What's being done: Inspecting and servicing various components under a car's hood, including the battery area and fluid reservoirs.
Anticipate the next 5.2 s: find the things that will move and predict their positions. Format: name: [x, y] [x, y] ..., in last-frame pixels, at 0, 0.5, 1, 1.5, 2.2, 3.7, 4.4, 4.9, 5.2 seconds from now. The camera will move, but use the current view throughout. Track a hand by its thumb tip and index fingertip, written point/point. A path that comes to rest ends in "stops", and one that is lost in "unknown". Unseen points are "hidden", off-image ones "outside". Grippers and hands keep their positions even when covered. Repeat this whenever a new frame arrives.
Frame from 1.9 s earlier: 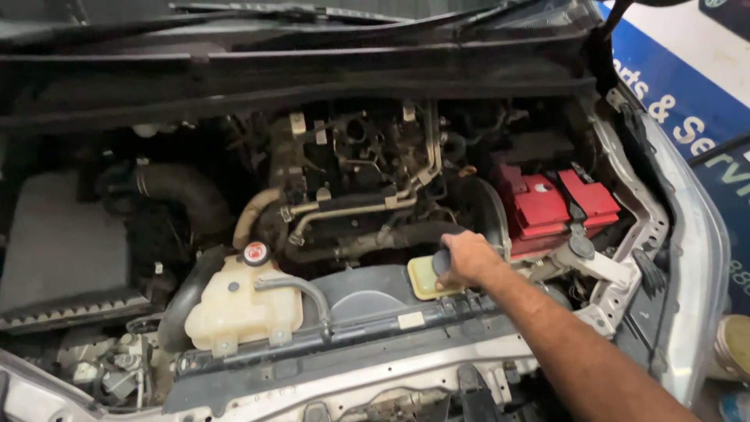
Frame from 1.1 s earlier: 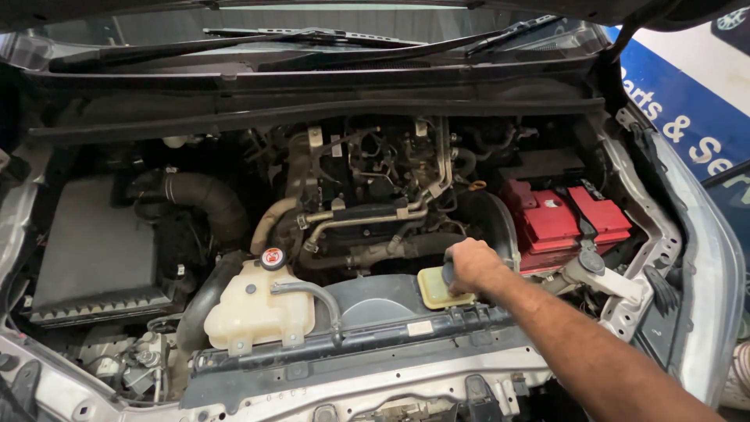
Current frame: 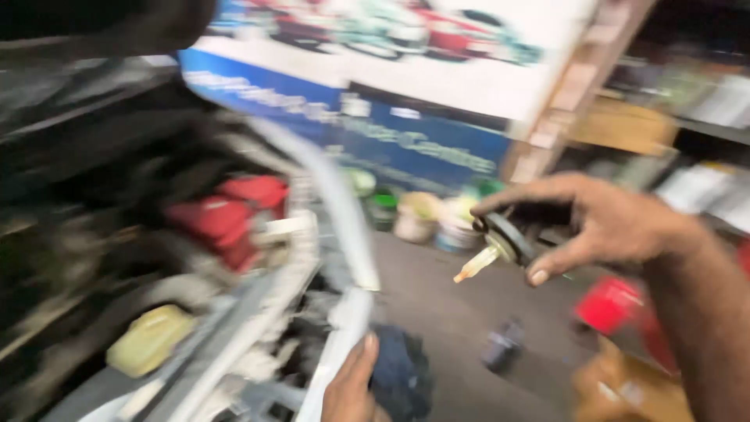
grey reservoir cap with pale yellow dipstick: [502, 243] outside outside outside outside outside outside outside outside
dark blue rag: [398, 373] outside outside outside outside outside outside outside outside
left hand: [373, 367]/[371, 343] [621, 361]/[698, 396] outside [714, 346]/outside [736, 358]/outside [741, 363]/outside [736, 365]/outside [738, 365]/outside [745, 364]/outside
right hand: [528, 287]/[474, 212] outside outside outside outside outside outside outside outside

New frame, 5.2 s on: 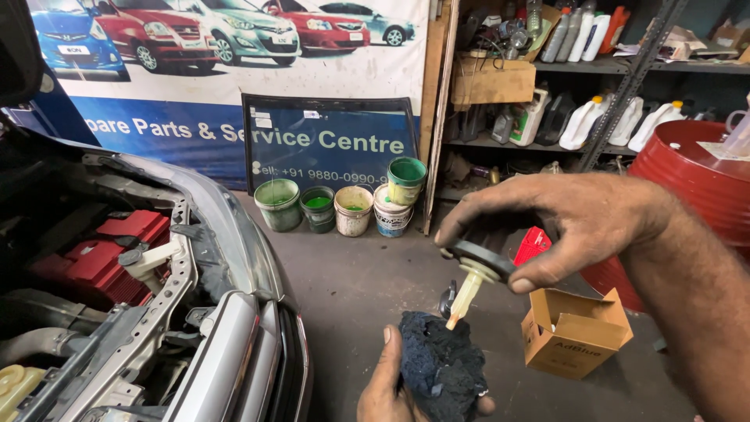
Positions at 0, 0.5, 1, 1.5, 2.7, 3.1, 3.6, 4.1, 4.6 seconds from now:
grey reservoir cap with pale yellow dipstick: [480, 266] [479, 256] [472, 259] [462, 269] [455, 270] [425, 307] [454, 252] [451, 258] [445, 260]
dark blue rag: [442, 363] [441, 362] [431, 364] [424, 371] [424, 372] [413, 346] [341, 373] [356, 376] [360, 365]
left hand: [382, 325]/[450, 324] [386, 324]/[452, 330] [375, 328]/[440, 325] [370, 334]/[429, 334] [365, 337]/[429, 333] [414, 333]/[382, 315] [350, 351]/[336, 338] [366, 360]/[345, 340] [373, 349]/[347, 324]
right hand: [523, 295]/[452, 242] [507, 267]/[442, 238] [510, 296]/[440, 238] [449, 254]/[446, 269] [432, 248]/[450, 273] [401, 293]/[430, 313] [443, 217]/[452, 265] [436, 222]/[457, 270] [436, 219]/[448, 275]

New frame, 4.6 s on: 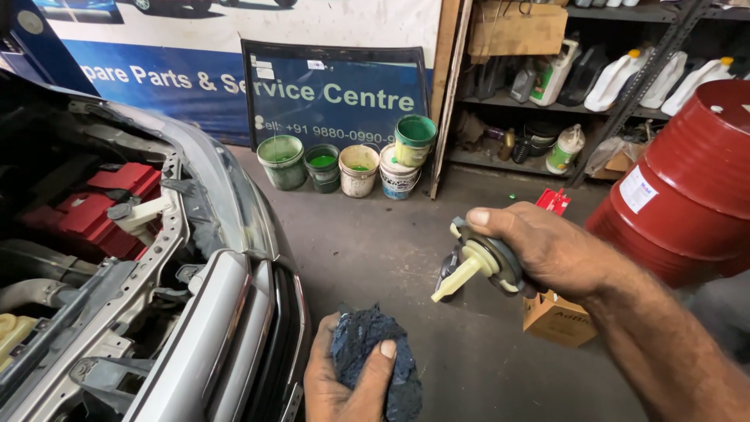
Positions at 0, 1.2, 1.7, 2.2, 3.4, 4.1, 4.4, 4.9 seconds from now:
grey reservoir cap with pale yellow dipstick: [482, 258] [338, 379] [153, 400] [56, 394] [152, 244] [133, 231] [128, 234] [109, 237]
dark blue rag: [373, 359] [275, 406] outside outside [104, 308] [85, 324] [69, 328] [58, 345]
left hand: [388, 342]/[362, 312] [266, 404]/[286, 395] outside/[152, 414] [79, 415]/[81, 408] [126, 287]/[129, 289] [76, 306]/[89, 310] [52, 313]/[67, 319] [37, 327]/[61, 334]
right hand: [476, 209]/[482, 274] [366, 393]/[366, 363] [177, 416]/[175, 377] [78, 415]/[63, 391] [161, 239]/[178, 223] [149, 232]/[150, 209] [149, 229]/[146, 210] [121, 231]/[126, 214]

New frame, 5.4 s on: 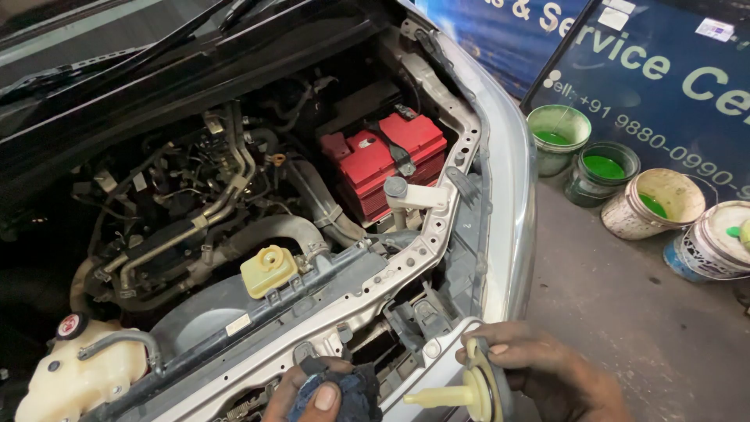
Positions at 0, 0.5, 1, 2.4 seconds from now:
grey reservoir cap with pale yellow dipstick: [479, 392] [474, 395] [454, 376] [447, 378]
dark blue rag: [340, 394] [363, 397] hidden [298, 352]
left hand: [329, 375]/[333, 366] [354, 397]/[360, 371] [324, 394]/[313, 377] [385, 379]/[383, 368]
right hand: [554, 400]/[499, 356] [531, 407]/[492, 365] [484, 389]/[477, 337] [475, 389]/[461, 338]

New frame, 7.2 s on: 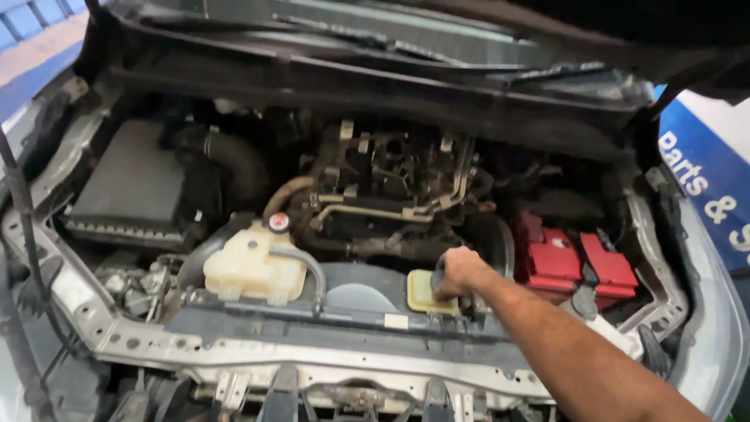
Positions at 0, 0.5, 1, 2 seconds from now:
grey reservoir cap with pale yellow dipstick: [439, 278] [442, 282] [509, 281] hidden
dark blue rag: hidden hidden [328, 389] outside
right hand: [440, 298]/[441, 276] [445, 298]/[447, 275] [508, 297]/[509, 260] unknown

